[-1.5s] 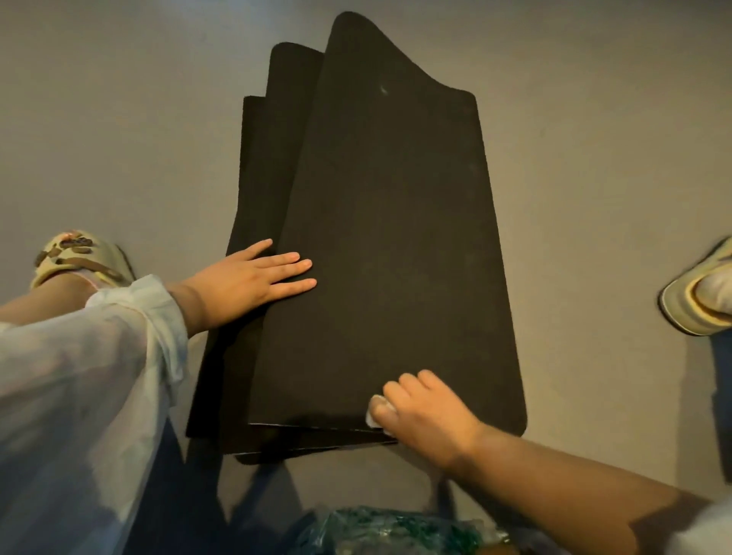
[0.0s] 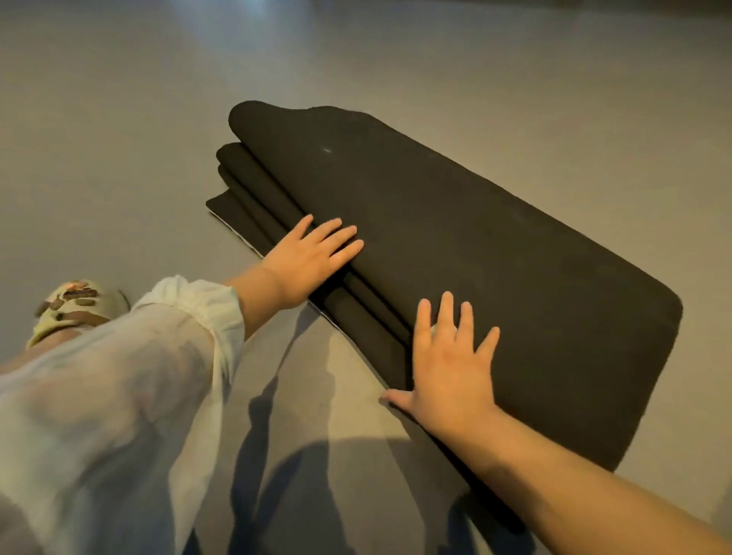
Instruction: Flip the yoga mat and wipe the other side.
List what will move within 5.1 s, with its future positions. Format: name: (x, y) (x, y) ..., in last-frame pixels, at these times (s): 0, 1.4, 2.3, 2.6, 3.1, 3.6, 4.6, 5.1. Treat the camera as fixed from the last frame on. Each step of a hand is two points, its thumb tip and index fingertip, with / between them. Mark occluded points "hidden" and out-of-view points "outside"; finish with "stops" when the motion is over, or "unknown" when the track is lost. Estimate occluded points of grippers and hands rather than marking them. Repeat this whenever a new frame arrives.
black folded yoga mat: (469, 280) (484, 258) (467, 275) (500, 274) (491, 274) (496, 301) (510, 301) (510, 301)
white wet wipe: hidden (468, 293) (586, 310) (613, 325) (665, 354) (686, 400) (402, 242) (385, 304)
left hand: (312, 267)/(360, 234) (334, 282)/(387, 217) (488, 456)/(503, 381) (647, 541)/(640, 403) (424, 422)/(501, 391) (450, 488)/(519, 458) (337, 452)/(364, 406) (339, 448)/(368, 409)
right hand: (379, 388)/(426, 295) (418, 345)/(423, 263) (568, 350)/(538, 322) (650, 312)/(633, 302) (572, 352)/(611, 345) (601, 408)/(631, 389) (425, 230)/(414, 222) (394, 317)/(385, 313)

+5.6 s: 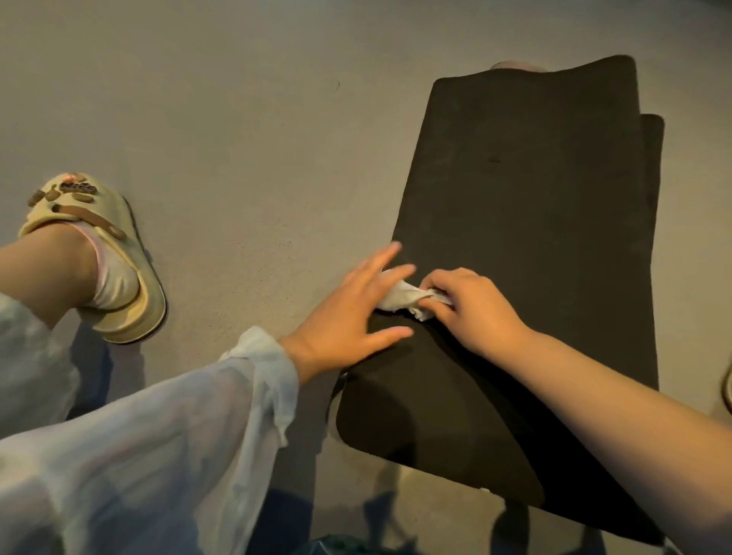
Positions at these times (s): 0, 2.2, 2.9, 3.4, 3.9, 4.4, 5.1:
white wet wipe: (409, 298) (366, 410) (448, 186) (440, 265) (418, 392) (423, 296) (480, 200)
left hand: (408, 326)/(417, 263) (342, 379)/(361, 388) (458, 208)/(449, 178) (463, 285)/(445, 282) (393, 423)/(424, 373) (389, 297)/(432, 274) (480, 229)/(474, 201)
right hand: (418, 300)/(417, 291) (468, 314)/(480, 269) (469, 314)/(482, 269) (468, 313)/(481, 269) (467, 314)/(480, 268) (561, 332)/(556, 305) (547, 333)/(543, 310)

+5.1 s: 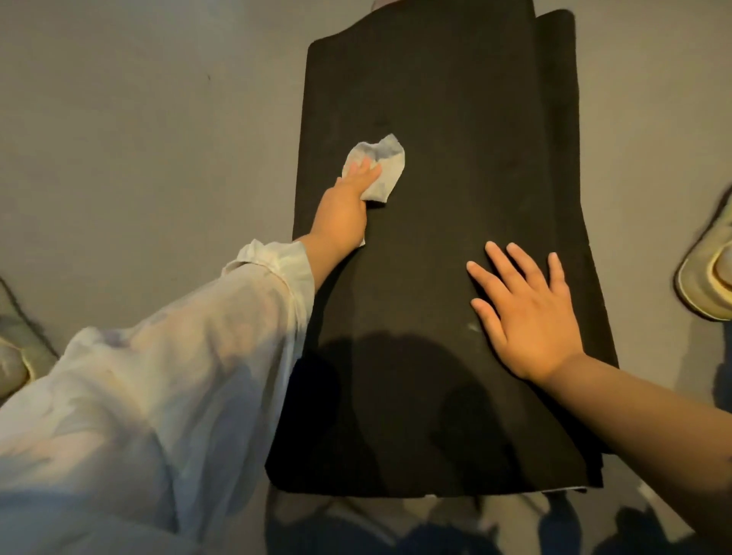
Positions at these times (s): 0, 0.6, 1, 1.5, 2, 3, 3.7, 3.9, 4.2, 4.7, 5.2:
white wet wipe: (377, 167) (404, 353) (362, 303) (379, 346) (393, 382) (422, 268) (447, 277) (442, 163) (464, 248) (491, 402) (455, 284)
left hand: (385, 199)/(375, 169) (369, 368)/(401, 338) (334, 327)/(359, 326) (359, 385)/(379, 337) (360, 392)/(380, 361) (399, 295)/(416, 264) (429, 267)/(462, 260) (429, 175)/(427, 159) (461, 271)/(468, 252) (479, 391)/(472, 404) (454, 311)/(461, 288)
right hand: (474, 296)/(473, 268) (475, 296)/(472, 262) (461, 303)/(457, 263) (459, 300)/(457, 265) (498, 312)/(488, 288) (506, 309)/(488, 274) stops

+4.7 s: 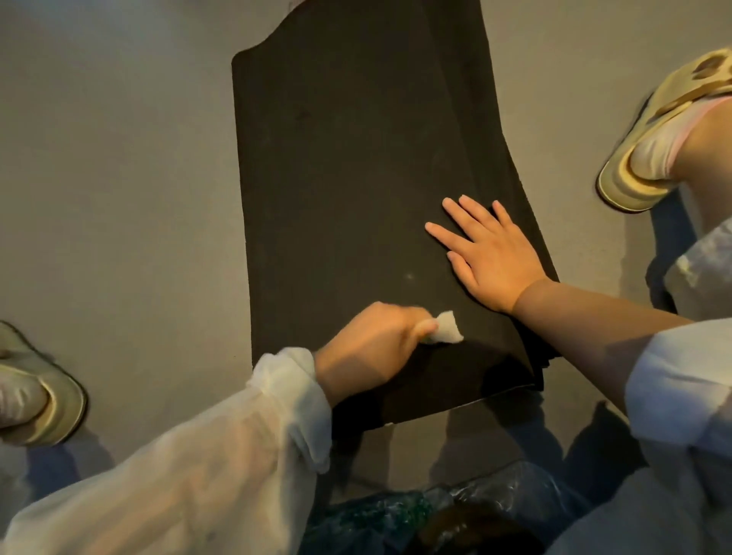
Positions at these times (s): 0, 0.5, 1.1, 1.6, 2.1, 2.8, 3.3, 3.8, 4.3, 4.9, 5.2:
white wet wipe: (443, 328) (402, 239) (377, 205) (435, 310) (432, 328) (331, 126) (357, 212) (366, 354) (376, 254) (370, 139) (369, 224)
left hand: (430, 320)/(429, 334) (404, 261)/(409, 241) (355, 188)/(359, 208) (442, 340)/(447, 300) (415, 299)/(435, 301) (319, 142)/(326, 133) (383, 244)/(371, 249) (358, 373)/(380, 341) (378, 273)/(381, 257) (324, 274)/(315, 240) (323, 272)/(315, 240)
right hand: (449, 251)/(431, 222) (447, 250)/(429, 222) (447, 250)/(429, 219) (448, 250)/(431, 222) (447, 253)/(431, 220) (449, 255)/(432, 227) (451, 249)/(432, 223) (433, 264)/(423, 233) (369, 271)/(358, 221) (384, 130)/(376, 127) (378, 232)/(373, 233)

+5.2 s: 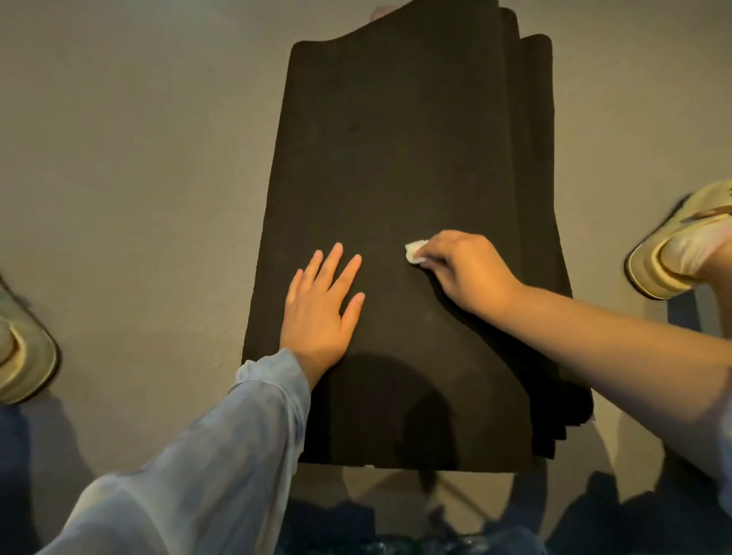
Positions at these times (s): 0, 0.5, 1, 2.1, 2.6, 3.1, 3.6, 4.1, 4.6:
black folded yoga mat: (412, 229) (412, 229) (412, 229) (412, 229) (412, 229) (408, 240) (334, 241) stops
white wet wipe: (416, 252) (415, 287) (406, 410) (451, 286) (445, 422) (384, 322) (309, 311) (348, 124) (327, 254)
left hand: (357, 288)/(355, 252) (358, 292)/(355, 252) (357, 290)/(354, 253) (357, 289)/(354, 252) (302, 282)/(258, 264) (226, 255)/(214, 257) (268, 257)/(252, 221) (306, 288)/(302, 249) (296, 283)/(300, 251)
right hand: (424, 262)/(417, 261) (435, 298)/(424, 286) (422, 430)/(411, 423) (458, 301)/(446, 294) (469, 440)/(439, 430) (397, 314)/(371, 299) (311, 296)/(295, 285) (367, 128)/(345, 99) (328, 251)/(321, 252)

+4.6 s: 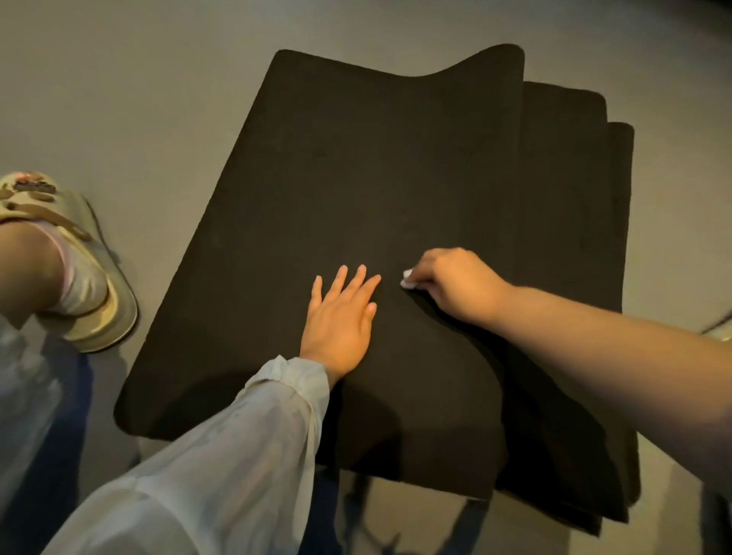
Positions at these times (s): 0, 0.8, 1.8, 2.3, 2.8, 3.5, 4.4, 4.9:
black folded yoga mat: (406, 269) (406, 269) (406, 269) (406, 269) (406, 269) (443, 266) (354, 245) (354, 245)
white wet wipe: (408, 279) (474, 221) (460, 430) (505, 220) (514, 428) (343, 315) (300, 152) (223, 287)
left hand: (370, 299)/(377, 269) (362, 409)/(401, 301) (362, 408)/(404, 302) (363, 407)/(404, 303) (364, 408)/(399, 298) (278, 247)/(255, 217) (246, 308)/(227, 250) (203, 297)/(206, 246)
right hand: (412, 277)/(401, 276) (492, 216)/(475, 192) (487, 453)/(470, 444) (533, 233)/(514, 224) (513, 443)/(503, 394) (349, 300)/(321, 252) (315, 153)/(314, 144) (238, 290)/(223, 287)

